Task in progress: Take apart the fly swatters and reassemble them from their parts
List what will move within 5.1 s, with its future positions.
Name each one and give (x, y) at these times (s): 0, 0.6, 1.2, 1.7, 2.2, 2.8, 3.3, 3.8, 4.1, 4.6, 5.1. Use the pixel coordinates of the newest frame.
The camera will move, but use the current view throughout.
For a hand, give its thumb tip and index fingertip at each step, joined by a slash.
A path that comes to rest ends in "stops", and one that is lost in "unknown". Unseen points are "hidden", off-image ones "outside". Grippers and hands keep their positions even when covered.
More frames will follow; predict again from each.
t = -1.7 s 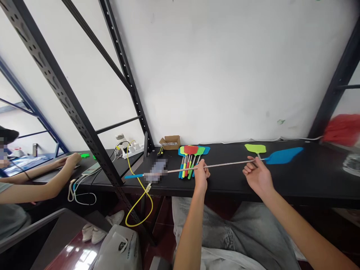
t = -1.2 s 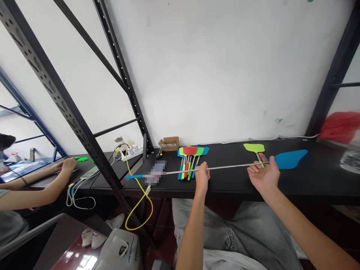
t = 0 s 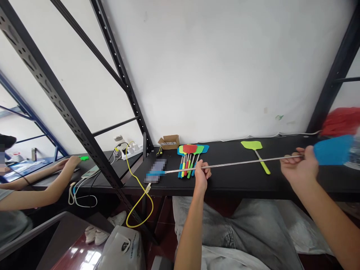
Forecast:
blue telescopic fly swatter: (250, 161) (271, 162) (261, 162) (247, 161) (242, 161) (265, 157) (291, 157) (299, 158) (276, 156) (258, 159) (254, 160)
left hand: (202, 158)/(204, 172) (195, 160)/(201, 172) (198, 160)/(199, 170) (201, 160)/(202, 170) (207, 160)/(208, 172) (197, 157)/(202, 170) (194, 159)/(199, 170) (206, 161)/(204, 169) (211, 162)/(207, 171) (216, 164)/(213, 172) (222, 165)/(219, 178)
right hand: (308, 147)/(300, 151) (357, 149)/(332, 144) (329, 151)/(313, 145) (297, 146)/(282, 146) (276, 150)/(259, 150) (308, 144)/(292, 141) (351, 149)/(319, 142) (345, 149)/(323, 145) (304, 145)/(285, 145) (269, 149)/(252, 151) (250, 155)/(237, 157)

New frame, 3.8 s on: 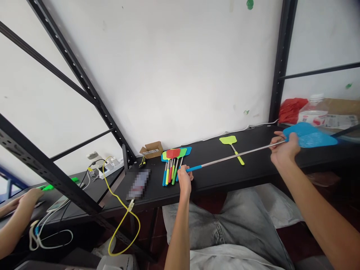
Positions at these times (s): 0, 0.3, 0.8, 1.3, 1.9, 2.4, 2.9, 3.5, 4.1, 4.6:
blue telescopic fly swatter: (256, 150) (240, 151) (227, 156) (225, 157) (229, 131) (241, 144) stops
blue telescopic fly swatter: (182, 160) (182, 160) (182, 160) (182, 160) (182, 160) (182, 160) (182, 160) (187, 161) (208, 157) (216, 164)
left hand: (187, 165)/(186, 173) (191, 165)/(189, 175) (197, 166)/(194, 174) (201, 166)/(200, 179) (206, 168)/(204, 179) (205, 168)/(203, 178) (201, 168)/(201, 175) (186, 170)/(186, 171) (199, 167)/(203, 169) (219, 165)/(220, 174)
right hand: (292, 135)/(276, 133) (263, 136)/(250, 138) (237, 144)/(225, 148) (223, 152)/(214, 156) (228, 147)/(228, 148) (248, 150)/(248, 146) (246, 149)/(246, 151) (248, 147)/(248, 148) (216, 153)/(212, 153) (216, 154)/(215, 160)

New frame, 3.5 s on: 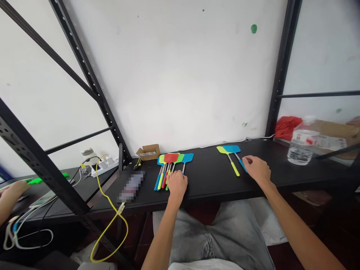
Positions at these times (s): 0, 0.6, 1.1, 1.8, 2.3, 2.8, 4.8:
blue telescopic fly swatter: (184, 167) (205, 165) (212, 173) (212, 175) (215, 181) (211, 170) (210, 164)
left hand: (182, 176)/(182, 177) (196, 174)/(200, 177) (215, 174)/(215, 183) (213, 176)/(214, 191) (212, 196)/(208, 213) (211, 172)/(211, 182) (210, 175)/(204, 179)
right hand: (245, 159)/(244, 160) (214, 161)/(209, 162) (214, 163)/(212, 168) (213, 163)/(212, 169) (219, 158)/(219, 164) (214, 161)/(211, 165) (213, 167)/(213, 172)

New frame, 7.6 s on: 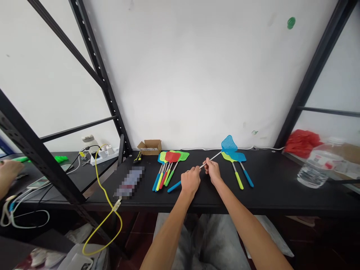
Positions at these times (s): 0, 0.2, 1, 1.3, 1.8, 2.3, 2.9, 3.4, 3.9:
blue telescopic fly swatter: (205, 164) (207, 164) (208, 160) (202, 164) (202, 163) (210, 163) (210, 163) (214, 164) (212, 166)
left hand: (199, 171)/(199, 172) (199, 171)/(198, 172) (203, 172)/(201, 177) (185, 161)/(187, 172) (190, 165)/(187, 174) (186, 165)/(182, 172) (194, 166)/(191, 177) (183, 161)/(182, 169) (188, 162)/(187, 173)
right hand: (206, 157)/(203, 164) (210, 157)/(207, 163) (210, 157)/(205, 159) (208, 159)/(203, 162) (206, 159)/(203, 165) (220, 156)/(215, 160) (208, 161)/(203, 166) (212, 158)/(208, 163) (206, 160)/(207, 172)

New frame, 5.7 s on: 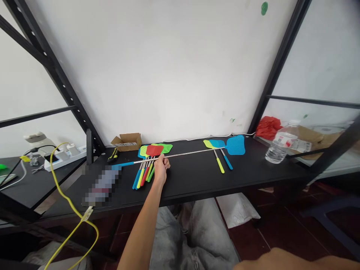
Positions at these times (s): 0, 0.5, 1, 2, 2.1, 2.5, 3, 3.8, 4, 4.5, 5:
left hand: (164, 152)/(165, 164) (165, 153)/(165, 164) (164, 153)/(165, 164) (161, 155)/(164, 162) (160, 155)/(164, 162) (161, 155)/(164, 162) (162, 155)/(164, 162) (154, 155)/(159, 166) (157, 156)/(160, 166) (160, 155)/(163, 166) (171, 155)/(173, 168)

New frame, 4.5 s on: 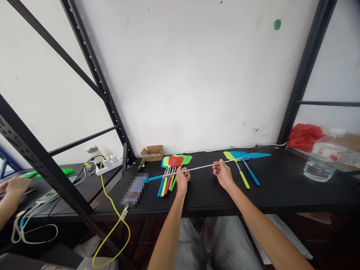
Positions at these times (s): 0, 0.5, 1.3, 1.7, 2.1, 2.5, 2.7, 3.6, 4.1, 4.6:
blue telescopic fly swatter: (208, 166) (211, 166) (204, 165) (203, 167) (200, 170) (196, 170) (186, 170) (189, 171) (202, 166) (210, 165)
left hand: (182, 165)/(184, 175) (192, 166)/(194, 178) (185, 167)/(184, 175) (184, 167)/(184, 176) (191, 166)/(193, 179) (190, 166)/(192, 178) (186, 166)/(187, 176) (190, 166)/(191, 178) (184, 164)/(188, 175) (175, 165)/(182, 176)
right hand: (221, 158)/(215, 164) (209, 164)/(204, 169) (223, 160)/(218, 160) (220, 159)/(214, 164) (209, 164)/(203, 170) (208, 164)/(206, 172) (219, 159)/(216, 166) (210, 166)/(207, 174) (217, 160)/(216, 165) (233, 159)/(226, 166)

